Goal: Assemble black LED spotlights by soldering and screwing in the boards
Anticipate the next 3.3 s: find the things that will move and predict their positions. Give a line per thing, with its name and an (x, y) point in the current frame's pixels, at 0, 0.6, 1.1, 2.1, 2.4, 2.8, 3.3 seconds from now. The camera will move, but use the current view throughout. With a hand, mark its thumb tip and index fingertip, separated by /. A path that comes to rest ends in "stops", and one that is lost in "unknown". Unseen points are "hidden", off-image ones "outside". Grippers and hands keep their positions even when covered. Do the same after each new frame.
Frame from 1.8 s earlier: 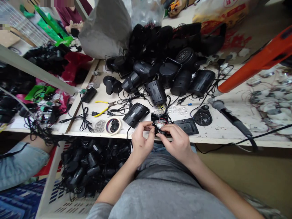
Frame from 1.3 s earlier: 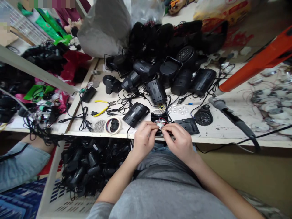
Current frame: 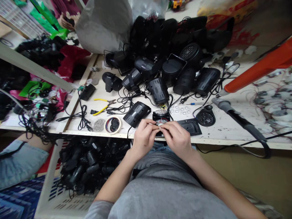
left hand: (157, 128)/(159, 128) (156, 127)/(159, 126) (157, 126)/(163, 125) (157, 131)/(153, 122) (160, 132)/(149, 118) (166, 137)/(152, 111) (163, 134)/(151, 111)
right hand: (163, 128)/(160, 128) (161, 130)/(160, 129) (162, 129)/(161, 130) (164, 129)/(169, 137) (180, 145)/(187, 155) (172, 144)/(175, 141) unknown

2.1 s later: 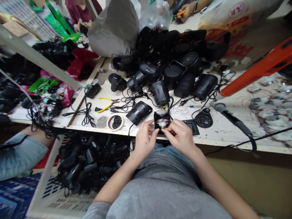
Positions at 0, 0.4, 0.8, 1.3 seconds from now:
left hand: (157, 129)/(154, 121) (160, 130)/(150, 117) (165, 135)/(153, 111) (163, 133)/(152, 111)
right hand: (164, 127)/(169, 135) (178, 143)/(185, 153) (171, 145)/(174, 142) unknown

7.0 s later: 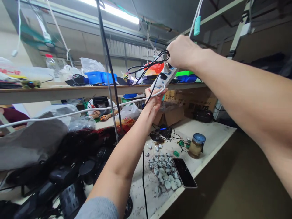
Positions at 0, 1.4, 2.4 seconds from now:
right hand: (165, 60)/(169, 58) (162, 62)/(162, 59) (166, 59)/(166, 58)

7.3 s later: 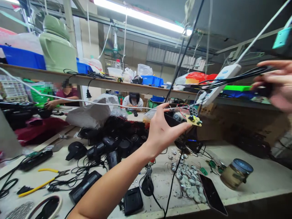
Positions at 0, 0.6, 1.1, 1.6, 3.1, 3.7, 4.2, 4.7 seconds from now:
open black spotlight with circuit board and cord: (176, 120) outside outside outside outside stops
left hand: (190, 125)/(171, 104) outside unknown

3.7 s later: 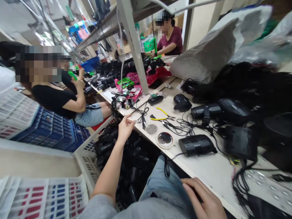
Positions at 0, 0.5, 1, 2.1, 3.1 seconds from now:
closed black spotlight housing: (197, 145) (197, 145) (197, 145) (212, 157) (216, 154)
right hand: (185, 184)/(181, 184) outside/(223, 216) (230, 198)/(218, 195) outside outside

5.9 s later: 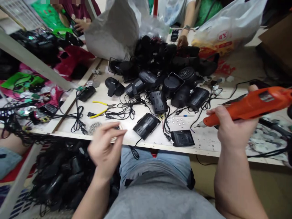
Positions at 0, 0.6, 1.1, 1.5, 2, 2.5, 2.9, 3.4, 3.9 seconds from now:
closed black spotlight housing: (146, 126) (151, 127) (152, 129) (152, 129) (153, 128) (154, 128) (155, 129) (155, 129) (158, 128)
orange electric screwdriver: (251, 106) (239, 119) (222, 121) (209, 123) (197, 130) (200, 117) (202, 104) (170, 108) (190, 99)
left hand: (123, 132)/(123, 127) (159, 136)/(147, 121) (158, 139)/(149, 123) (158, 141)/(150, 124) (157, 131)/(153, 122) (157, 132)/(153, 122) (162, 134)/(152, 123) (157, 131)/(152, 119) (164, 134)/(154, 121)
right hand: (214, 107)/(245, 90) outside/(214, 102) (254, 138)/(185, 105) (226, 136)/(174, 111) (168, 127)/(163, 121) unknown

